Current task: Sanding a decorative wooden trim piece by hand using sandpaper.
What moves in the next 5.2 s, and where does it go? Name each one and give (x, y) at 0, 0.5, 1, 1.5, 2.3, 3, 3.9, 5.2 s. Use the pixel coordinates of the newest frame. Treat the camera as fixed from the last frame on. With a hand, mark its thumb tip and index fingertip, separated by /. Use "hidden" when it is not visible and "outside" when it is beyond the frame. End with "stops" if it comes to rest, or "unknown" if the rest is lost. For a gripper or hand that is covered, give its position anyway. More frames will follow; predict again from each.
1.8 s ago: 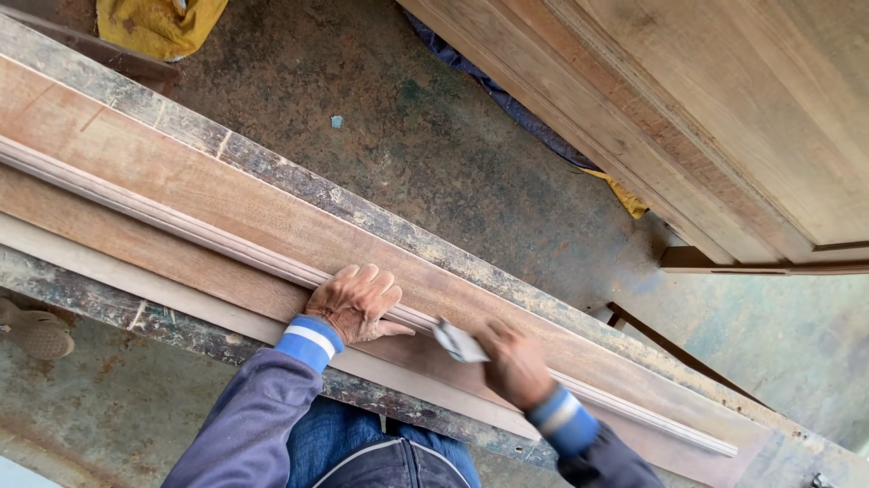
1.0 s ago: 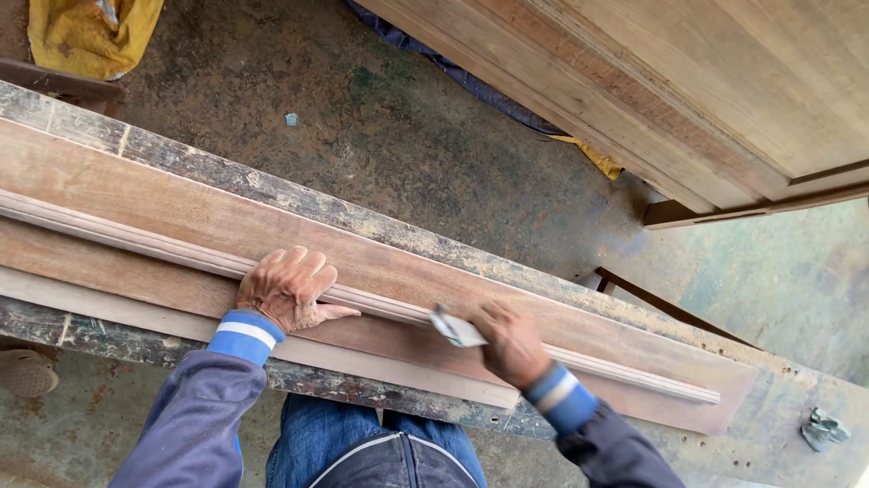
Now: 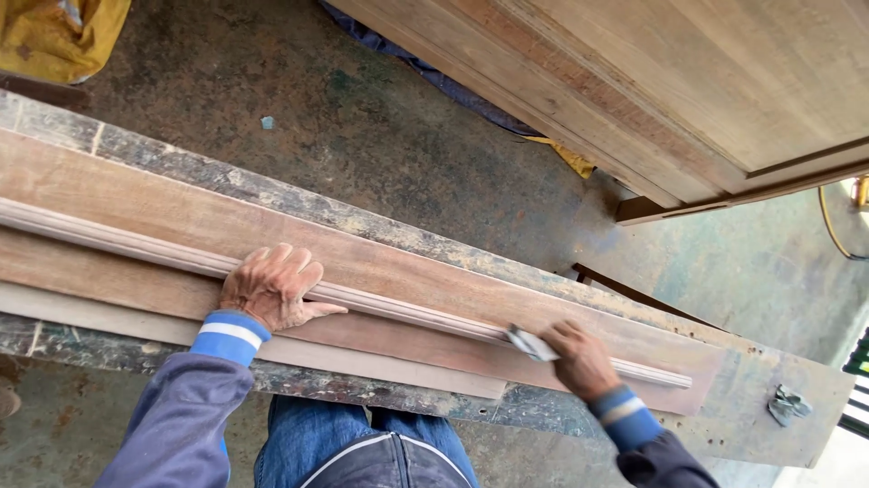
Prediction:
long grooved wooden trim strip: (339, 296) (344, 295) (326, 298) (220, 276) (329, 300) (365, 307) (422, 317) (420, 325)
folded gray sandpaper: (532, 344) (453, 330) (423, 332) (333, 319) (515, 356) (531, 358) (577, 346) (548, 371)
left hand: (341, 312)/(306, 283) (338, 310)/(306, 281) (341, 314)/(309, 283) (334, 300)/(314, 283) (336, 315)/(298, 286) (329, 314)/(290, 290) (424, 341)/(416, 291) (489, 331)/(478, 330)
right hand: (556, 345)/(540, 341) (486, 333)/(473, 320) (452, 340)/(435, 319) (377, 311)/(368, 309) (534, 353)/(523, 340) (548, 355)/(542, 348) (603, 353)/(596, 342) (569, 371)/(562, 362)

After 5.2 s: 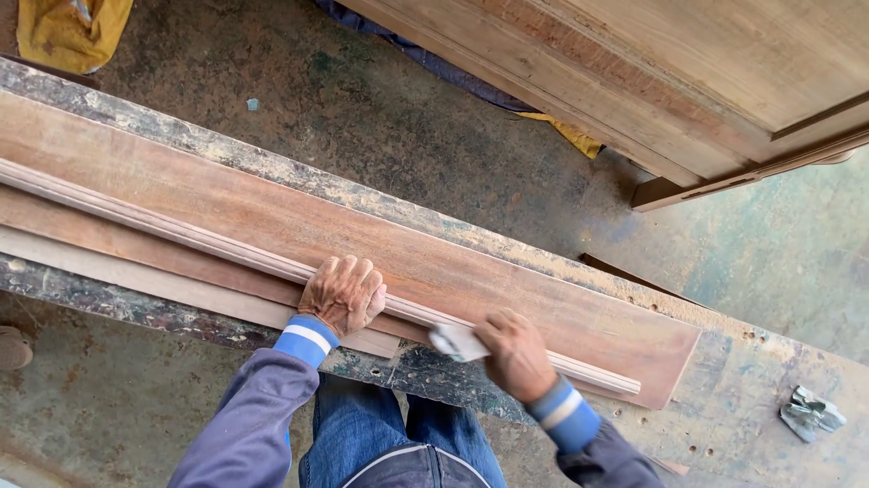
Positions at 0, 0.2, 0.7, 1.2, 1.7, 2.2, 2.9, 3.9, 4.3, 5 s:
long grooved wooden trim strip: (296, 272) (289, 272) (285, 272) (288, 271) (291, 273) (281, 275) (278, 276) (372, 312) (376, 315) (379, 319)
folded gray sandpaper: (459, 342) (427, 336) (421, 343) (405, 339) (514, 350) (416, 327) (514, 352) (587, 380) (521, 369) (522, 375)
left hand: (384, 289)/(370, 286) (380, 288)/(367, 287) (378, 287)/(367, 285) (375, 286)/(364, 285) (376, 288)/(366, 284) (372, 289)/(360, 288) (370, 289)/(358, 287) (357, 289)/(346, 293) (358, 290)/(347, 293) (359, 294)/(346, 300)
right hand: (486, 344)/(477, 333) (465, 334)/(457, 332) (457, 341)/(450, 328) (438, 337)/(434, 325) (523, 355)/(519, 342) (436, 333)/(442, 320) (529, 357)/(524, 351) (617, 379)/(601, 368) (543, 360)/(539, 356) (547, 369)/(543, 360)

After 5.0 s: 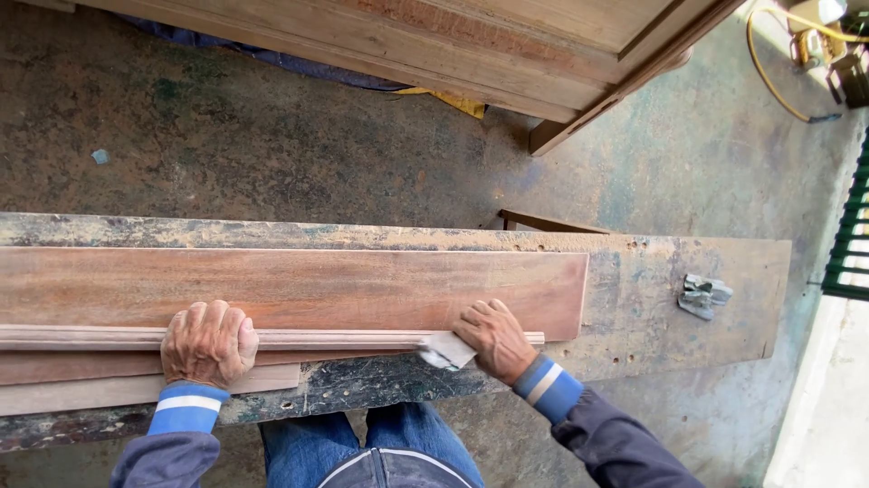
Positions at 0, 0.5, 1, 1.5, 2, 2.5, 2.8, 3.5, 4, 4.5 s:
long grooved wooden trim strip: (278, 339) (312, 327) (381, 305) (408, 302) (418, 303) (383, 302) (379, 301) (368, 301) (382, 299) (399, 304)
folded gray sandpaper: (447, 350) (633, 361) (554, 333) (528, 326) (548, 325) (453, 303) (534, 330) (520, 341) (443, 307) (453, 310)
left hand: (248, 320)/(235, 330) (298, 318)/(272, 322) (318, 313)/(295, 298) (316, 312)/(287, 302) (309, 313)/(282, 302) (321, 310)/(293, 302) stops
right hand: (470, 337)/(463, 330) (595, 359)/(601, 359) (536, 315)/(534, 321) (512, 309)/(511, 318) (534, 314)/(541, 323) (447, 296)/(475, 297) (513, 312)/(513, 317) (497, 320)/(499, 325) (451, 295)/(467, 294) (469, 298)/(476, 301)

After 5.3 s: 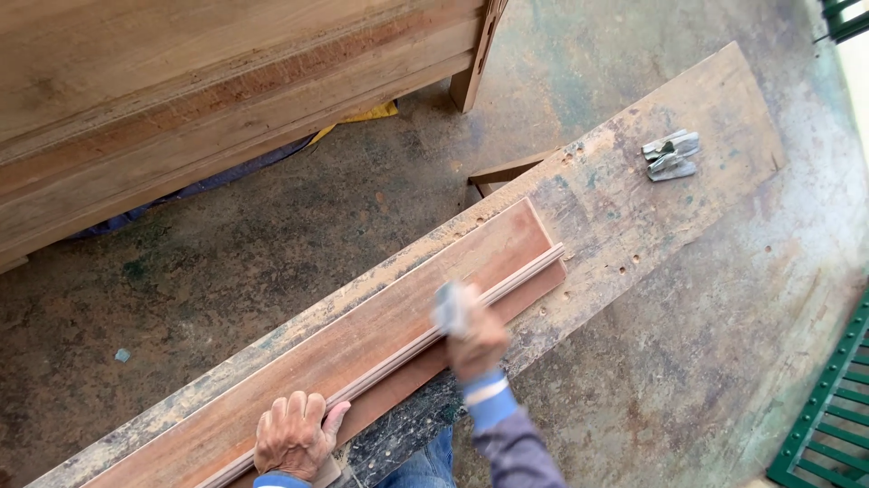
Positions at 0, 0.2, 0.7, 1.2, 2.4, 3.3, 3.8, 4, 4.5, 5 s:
long grooved wooden trim strip: (383, 367) (380, 367) (382, 373) (383, 376) (351, 407) outside (275, 447) (308, 423) (330, 393) (298, 428)
folded gray sandpaper: (452, 309) (456, 308) (485, 290) (481, 293) (425, 331) (461, 404) (459, 387) (377, 383) (417, 334) (432, 339)
left hand: (347, 406)/(317, 412) (346, 406)/(315, 415) (346, 408)/(316, 416) (350, 410)/(320, 416) (357, 415)/(325, 423) outside outside outside outside outside
right hand: (454, 304)/(463, 302) (464, 298)/(473, 304) (497, 282)/(503, 278) (487, 299)/(494, 298) (457, 339)/(450, 328) (466, 423)/(461, 427) (445, 394)/(452, 381) (359, 398)/(349, 376) (406, 337)/(413, 320) (415, 365)/(409, 346)

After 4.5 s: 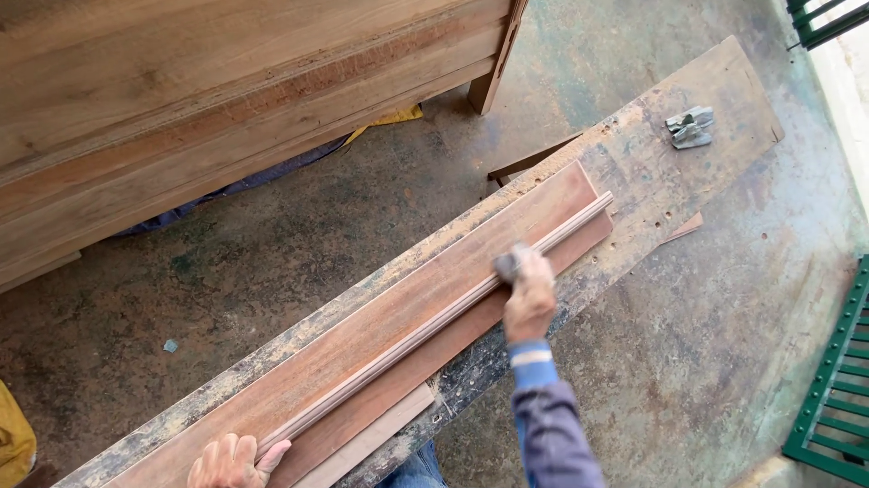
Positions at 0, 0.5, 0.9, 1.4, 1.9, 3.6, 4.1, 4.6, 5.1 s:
long grooved wooden trim strip: (407, 342) (385, 367) (375, 376) (351, 399) (321, 424) hidden hidden (418, 355) (268, 434)
folded gray sandpaper: (513, 264) (514, 280) (454, 315) (503, 294) (478, 314) (533, 272) (578, 236) (498, 292) (324, 394)
right hand: (505, 267)/(509, 254) (496, 305)/(494, 286) (449, 322)/(439, 311) (494, 309)/(483, 293) (471, 336)/(454, 316) (511, 287)/(512, 271) (574, 245)/(566, 231) (506, 310)/(486, 287) (337, 418)/(296, 402)

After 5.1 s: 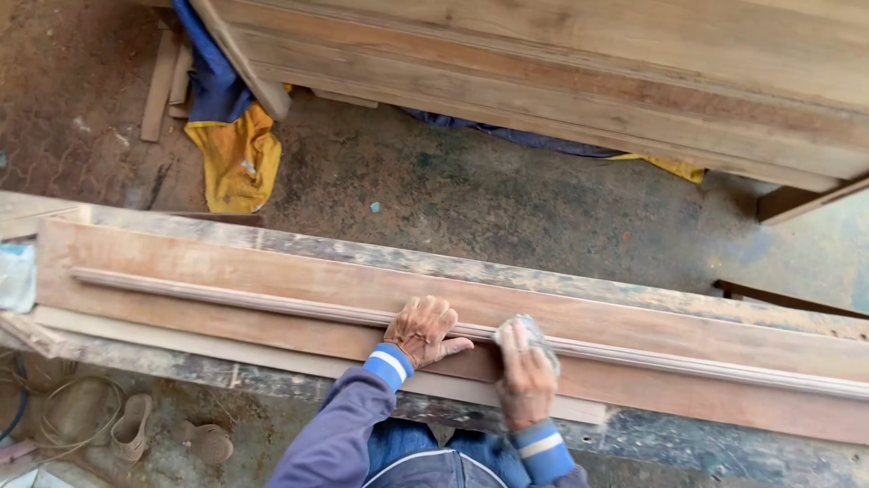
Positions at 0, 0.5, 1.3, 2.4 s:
long grooved wooden trim strip: (462, 329) (387, 332) (361, 331) (401, 342)
folded gray sandpaper: (524, 339) (453, 340) (516, 349) (579, 364)
left hand: (467, 344)/(441, 324) (316, 332)/(288, 315) (301, 336)/(274, 322) (296, 345)/(267, 322)
right hand: (514, 363)/(505, 327) (444, 346)/(430, 332) (513, 359)/(497, 341) (559, 375)/(559, 357)

